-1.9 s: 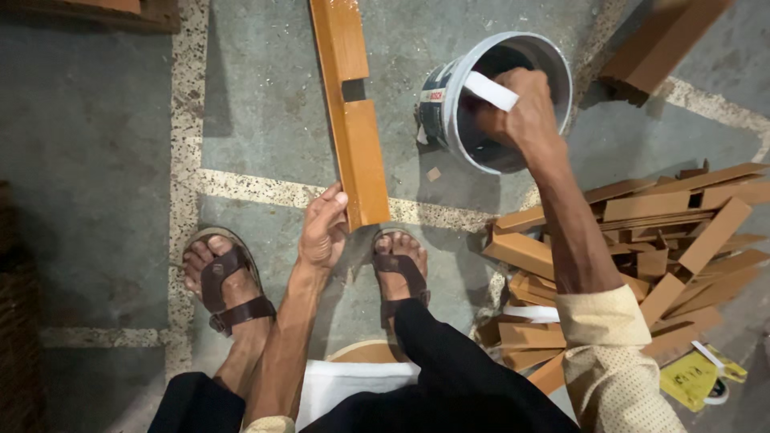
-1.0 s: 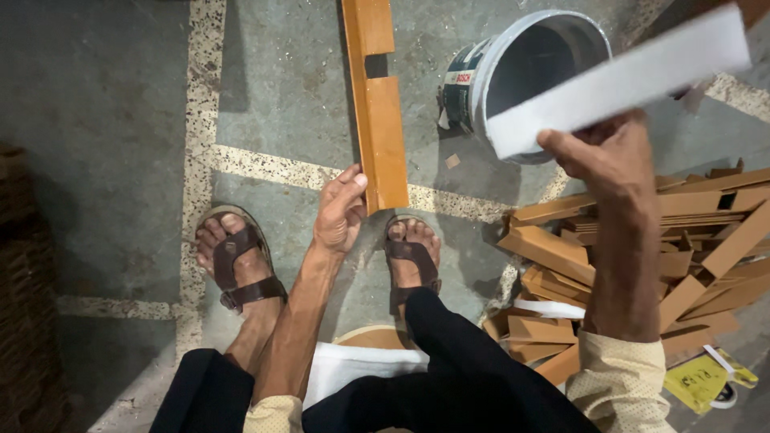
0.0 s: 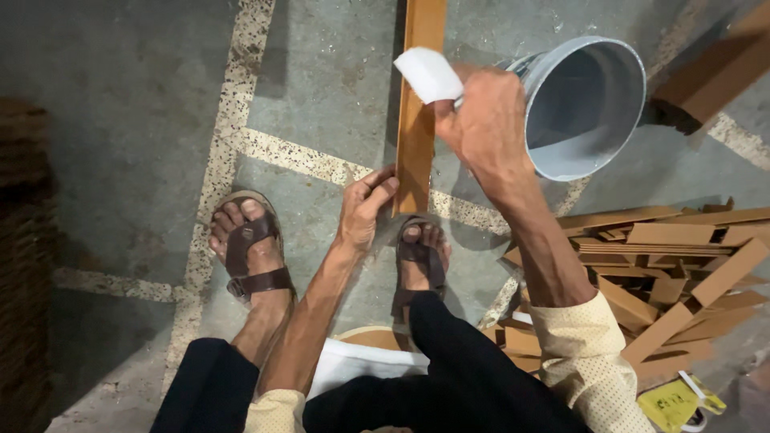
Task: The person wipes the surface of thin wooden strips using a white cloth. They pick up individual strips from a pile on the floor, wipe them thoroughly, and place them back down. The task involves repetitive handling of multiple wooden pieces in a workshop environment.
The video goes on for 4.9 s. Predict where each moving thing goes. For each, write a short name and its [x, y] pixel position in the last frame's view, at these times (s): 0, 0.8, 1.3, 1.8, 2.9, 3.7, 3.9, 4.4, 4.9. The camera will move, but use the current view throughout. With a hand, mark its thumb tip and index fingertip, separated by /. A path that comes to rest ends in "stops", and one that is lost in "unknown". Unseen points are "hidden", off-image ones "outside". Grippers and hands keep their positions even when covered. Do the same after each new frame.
white foam wiping strip: [430, 76] [450, 67] [459, 210] [469, 182] [478, 205] [514, 255] [544, 284] [545, 300] [655, 294]
brown notched angle strip: [419, 102] [417, 99] [415, 98] [427, 95] [423, 96] [424, 79] [462, 79] outside outside
left hand: [392, 182]/[403, 169] [394, 181]/[400, 166] [385, 169]/[393, 151] [408, 166]/[400, 144] [396, 161]/[392, 143] [385, 160]/[386, 123] [409, 168]/[413, 118] outside [376, 98]/[385, 83]
right hand: [440, 97]/[454, 83] [432, 98]/[444, 92] [436, 228]/[437, 213] [429, 193]/[430, 181] [448, 192]/[447, 179] [468, 243]/[469, 227] [499, 260]/[506, 246] [511, 282]/[519, 264] [640, 274]/[663, 268]

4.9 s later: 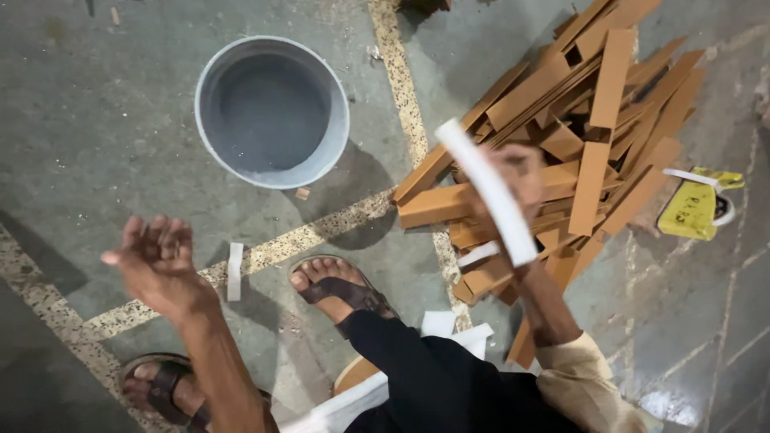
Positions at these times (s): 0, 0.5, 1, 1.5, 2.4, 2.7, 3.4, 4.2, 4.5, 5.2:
white foam wiping strip: [490, 190] [564, 100] [549, 104] [561, 137] [212, 214] [218, 188] [182, 244] [275, 89] [277, 99] [360, 37]
brown notched angle strip: [122, 3] outside outside outside hidden hidden hidden hidden hidden hidden
brown angle strip with torn notch: [599, 132] [590, 166] [604, 124] [466, 245] [137, 294] outside outside [132, 198] [108, 202] [174, 187]
left hand: [110, 261]/[143, 220] [158, 282]/[176, 252] [187, 275]/[202, 244] [434, 320]/[370, 245] [230, 298]/[190, 261] [103, 287]/[96, 275] outside [244, 287]/[243, 246] [230, 303]/[204, 254] [196, 338]/[219, 256]
right hand: [465, 183]/[477, 163] [563, 100]/[598, 76] [549, 100]/[575, 67] [594, 197]/[561, 170] [172, 290]/[238, 124] [201, 296]/[247, 92] [173, 307]/[184, 172] [266, 113]/[260, 99] [276, 100]/[277, 95] [343, 73]/[354, 81]

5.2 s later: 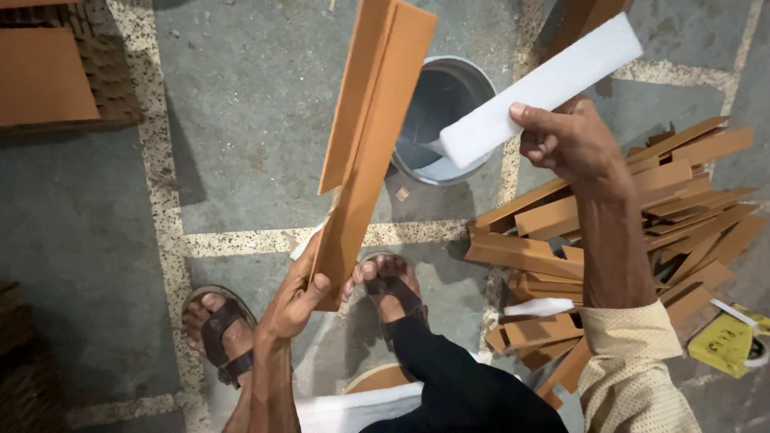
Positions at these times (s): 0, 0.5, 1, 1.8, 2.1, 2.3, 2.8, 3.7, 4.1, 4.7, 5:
white foam wiping strip: [541, 91] [557, 110] [476, 168] [563, 50] [527, 46] [472, 81] [383, 134] [364, 239] [324, 183] [312, 175] [324, 171]
brown angle strip with torn notch: [367, 150] [377, 163] [393, 154] [392, 153] [379, 158] [361, 152] [313, 163] [293, 177] [295, 185] [298, 188] [296, 179]
left hand: [324, 280]/[341, 220] [329, 277]/[349, 224] [360, 290]/[358, 221] [357, 292]/[353, 222] [348, 289]/[352, 221] [335, 285]/[342, 218] [306, 275]/[314, 216] [303, 231]/[318, 208] [293, 236]/[325, 217] [302, 232]/[325, 222] [303, 231]/[329, 221]
right hand: [516, 113]/[513, 121] [540, 137]/[524, 142] [460, 115]/[469, 98] [485, 51]/[501, 21] [451, 75]/[455, 49] [415, 114]/[416, 91] [342, 167]/[341, 153] [350, 271]/[349, 249] [300, 183]/[291, 167] [302, 188]/[286, 173] [316, 184]/[304, 178]

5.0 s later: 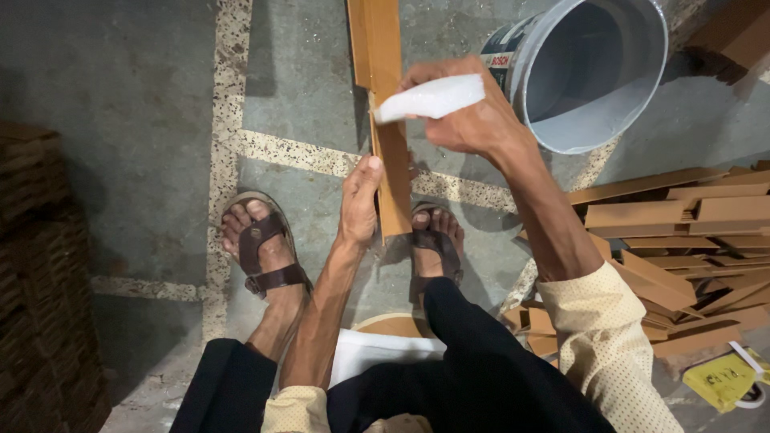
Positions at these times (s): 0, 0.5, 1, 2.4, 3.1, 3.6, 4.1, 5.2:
white foam wiping strip: [431, 97] [425, 100] [480, 148] [477, 191] [433, 136] [447, 16] [438, 155] [692, 54]
brown angle strip with torn notch: [384, 96] [382, 96] [385, 93] [383, 86] [382, 88] [378, 86] [377, 73] [391, 64]
left hand: [375, 159]/[400, 156] [373, 157]/[397, 154] [372, 150]/[396, 153] [370, 139]/[393, 143] [366, 143]/[391, 158] [367, 138]/[388, 156] [363, 131]/[386, 153] [386, 152]/[400, 149]
right hand: [415, 110]/[405, 98] [409, 106]/[404, 79] [439, 183]/[443, 159] [427, 206]/[431, 184] [409, 158]/[416, 146] [408, 30]/[416, 20] [414, 178]/[427, 163] [638, 83]/[636, 93]

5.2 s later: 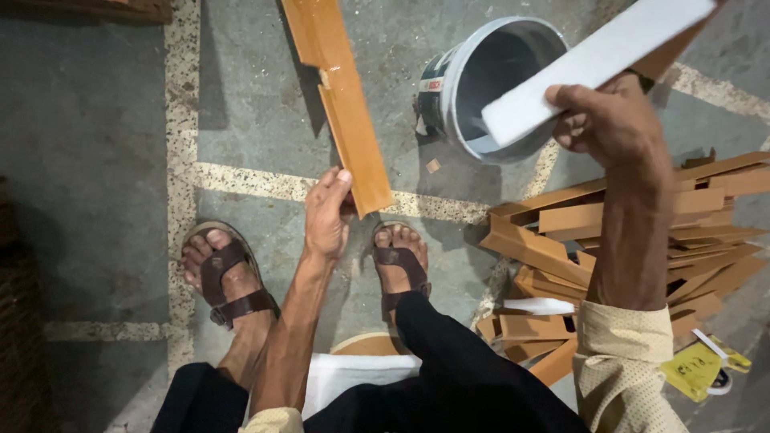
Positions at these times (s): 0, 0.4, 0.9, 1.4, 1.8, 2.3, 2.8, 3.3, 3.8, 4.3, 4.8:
white foam wiping strip: [596, 66] [491, 176] [376, 105] [428, 216] [398, 138] [445, 150] [452, 178] [371, 79] [391, 213] [599, 155] [601, 124]
brown angle strip with torn notch: [340, 96] [348, 98] [344, 96] [353, 106] [349, 105] [346, 109] [341, 113] [342, 121] [342, 122] [309, 111] [244, 175]
left hand: [345, 176]/[359, 172] [352, 172]/[367, 164] [356, 174]/[367, 168] [348, 172]/[357, 166] [345, 171]/[350, 162] [337, 170]/[341, 159] [329, 168]/[334, 154] [333, 171]/[332, 158] [330, 172]/[326, 151] [281, 171]/[278, 139] [71, 234]/[166, 182]
right hand: [556, 95]/[558, 103] [439, 210]/[447, 195] [349, 120]/[365, 118] [396, 223]/[399, 208] [369, 140]/[375, 137] [403, 151]/[401, 142] [410, 185]/[409, 176] [356, 107]/[353, 87] [373, 232]/[362, 212] [538, 154]/[555, 146] [545, 117]/[553, 103]

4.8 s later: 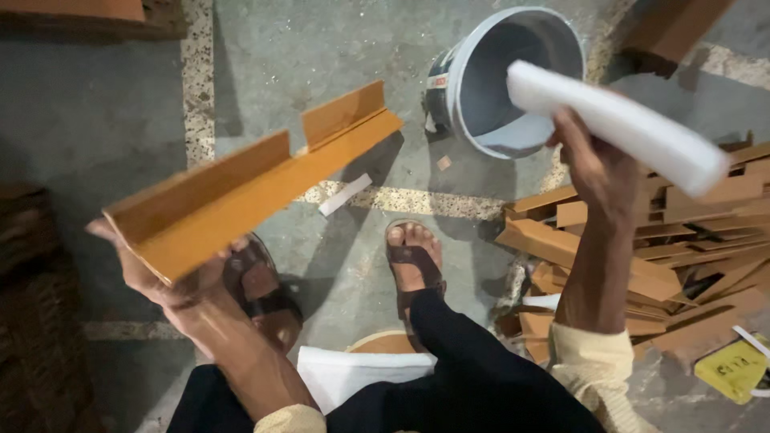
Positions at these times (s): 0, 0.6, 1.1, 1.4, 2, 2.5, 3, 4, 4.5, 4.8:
white foam wiping strip: [616, 123] [615, 52] [590, 102] [577, 176] [473, 243] [478, 277] [582, 263] [497, 254] [482, 268] [511, 266]
brown angle strip with torn notch: [253, 180] [250, 145] [266, 149] [309, 173] [353, 159] [379, 164] [378, 173] [379, 164] [376, 146] [371, 153]
left hand: [94, 237]/[179, 188] [176, 230]/[114, 146] [231, 213]/[155, 128] [297, 223]/[265, 121] [364, 216]/[314, 145] [380, 229]/[343, 162] [386, 237]/[342, 165] [386, 221]/[345, 152] [377, 221]/[342, 145] [370, 216]/[335, 135]
right hand: [556, 117]/[565, 102] [565, 79]/[568, 79] [571, 126]/[558, 128] [485, 180]/[491, 164] [407, 211]/[430, 186] [424, 222]/[454, 191] [507, 243]/[562, 205] [453, 203]/[451, 180] [442, 198]/[457, 178] [457, 224]/[471, 206]

